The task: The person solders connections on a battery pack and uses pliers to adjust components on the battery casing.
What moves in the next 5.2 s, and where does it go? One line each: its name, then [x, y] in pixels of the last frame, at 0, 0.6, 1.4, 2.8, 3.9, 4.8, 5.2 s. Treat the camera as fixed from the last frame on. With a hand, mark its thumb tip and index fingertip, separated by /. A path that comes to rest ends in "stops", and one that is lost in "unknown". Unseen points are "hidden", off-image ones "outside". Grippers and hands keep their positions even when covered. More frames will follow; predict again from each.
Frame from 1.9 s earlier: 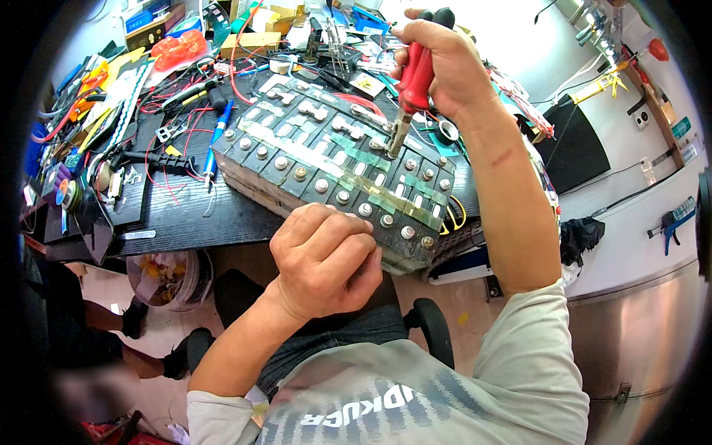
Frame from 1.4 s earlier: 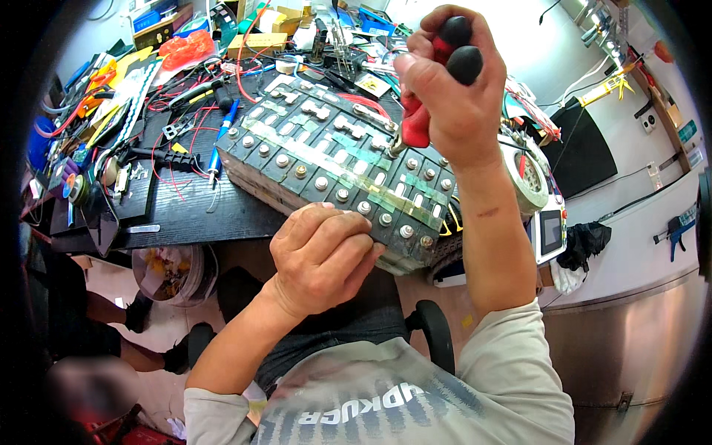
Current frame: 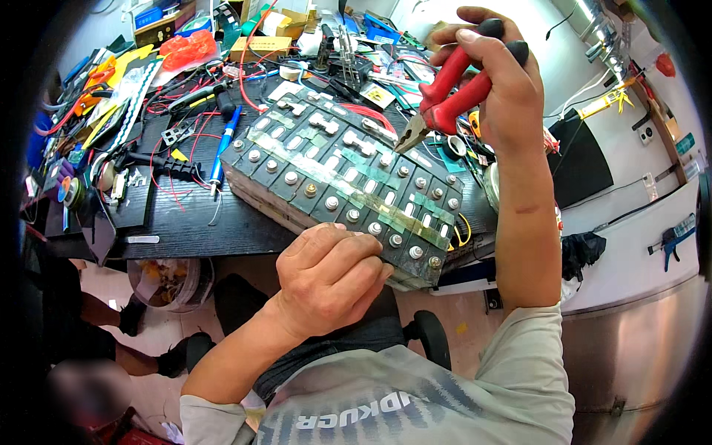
red-handled pliers: [451, 98] [461, 120] [454, 122] [444, 128] [554, 143] [545, 209] [522, 165]
left hand: [381, 265]/[375, 265] [381, 264]/[374, 265] [381, 264]/[375, 266] [385, 267]/[376, 266] [387, 261]/[378, 256] [390, 153]/[381, 140] [376, 141]/[363, 131]
right hand: [472, 32]/[464, 15] [501, 82]/[509, 30] [493, 94]/[500, 38] [479, 86]/[492, 55] [598, 131]/[584, 104] [587, 197]/[585, 152] [577, 154]/[575, 111]

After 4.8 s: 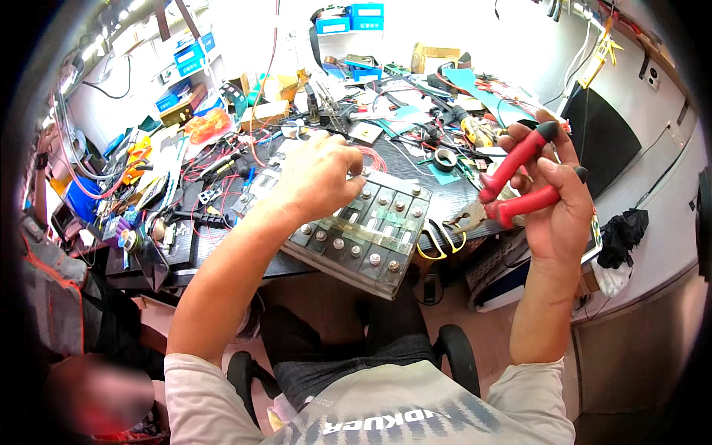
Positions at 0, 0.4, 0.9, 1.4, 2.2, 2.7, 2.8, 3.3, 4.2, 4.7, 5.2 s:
red-handled pliers: [508, 191] [456, 155] [389, 145] [377, 139] [368, 137] [361, 141] [357, 135] [383, 131] [385, 132] [367, 138] [339, 146]
left hand: [359, 181]/[352, 172] [348, 174]/[337, 169] [273, 219]/[271, 230] [296, 231]/[291, 232] [306, 229]/[298, 229] [308, 229]/[296, 229] [309, 229]/[297, 229] [308, 227]/[297, 227] [310, 230]/[297, 227] [318, 233]/[299, 226] [324, 239]/[302, 225]
right hand: [548, 162]/[541, 115] [495, 120]/[507, 77] [390, 100]/[424, 66] [375, 66]/[394, 65] [346, 83]/[370, 60] [341, 85]/[359, 60] [345, 82]/[352, 60] [365, 69]/[383, 56] [373, 66]/[389, 56] [356, 79]/[357, 84] [332, 100]/[319, 90]

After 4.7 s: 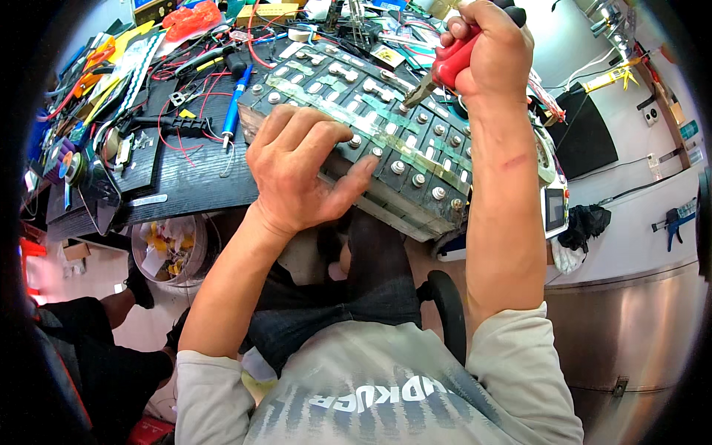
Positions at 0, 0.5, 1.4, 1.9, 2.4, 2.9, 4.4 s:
red-handled pliers: [454, 61] [449, 57] [455, 55] [459, 61] [458, 61] [455, 65] [551, 194]
left hand: [364, 152]/[345, 138] [370, 160]/[345, 138] [366, 157]/[345, 138] [367, 158]/[345, 140] [367, 159]/[346, 139] [368, 156]/[348, 138] [347, 215]/[341, 196]
right hand: [471, 2]/[470, 6] [465, 9]/outside outside [492, 3]/outside outside outside/[467, 1] [660, 174]/[641, 133]

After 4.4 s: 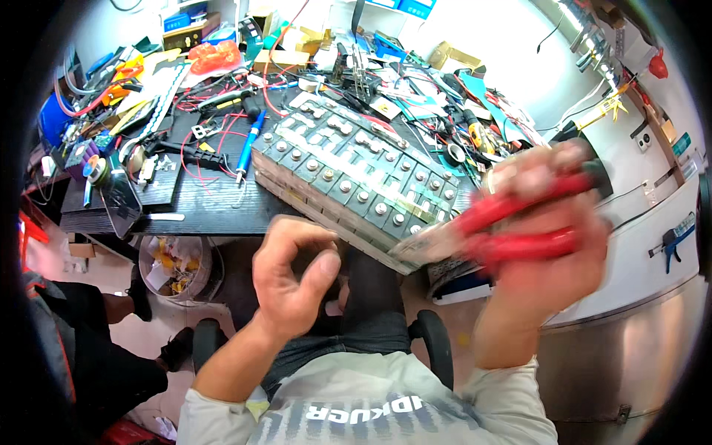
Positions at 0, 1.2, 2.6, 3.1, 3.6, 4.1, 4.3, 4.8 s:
red-handled pliers: [501, 228] [512, 163] [435, 293] [429, 301] [424, 309] [512, 264] [509, 234] [497, 215]
left hand: [336, 248]/[331, 232] [163, 268]/[159, 263] [187, 307]/[183, 303] [187, 316]/[183, 310] [173, 338]/[164, 331] [248, 314]/[244, 303] [310, 313]/[306, 297] [266, 272]/[261, 245]
right hand: [612, 195]/[587, 161] [605, 156]/[575, 92] [429, 300]/[433, 290] [424, 321]/[429, 318] [417, 313]/[422, 307] [549, 271]/[528, 261] [543, 248]/[524, 234] [532, 236]/[517, 214]

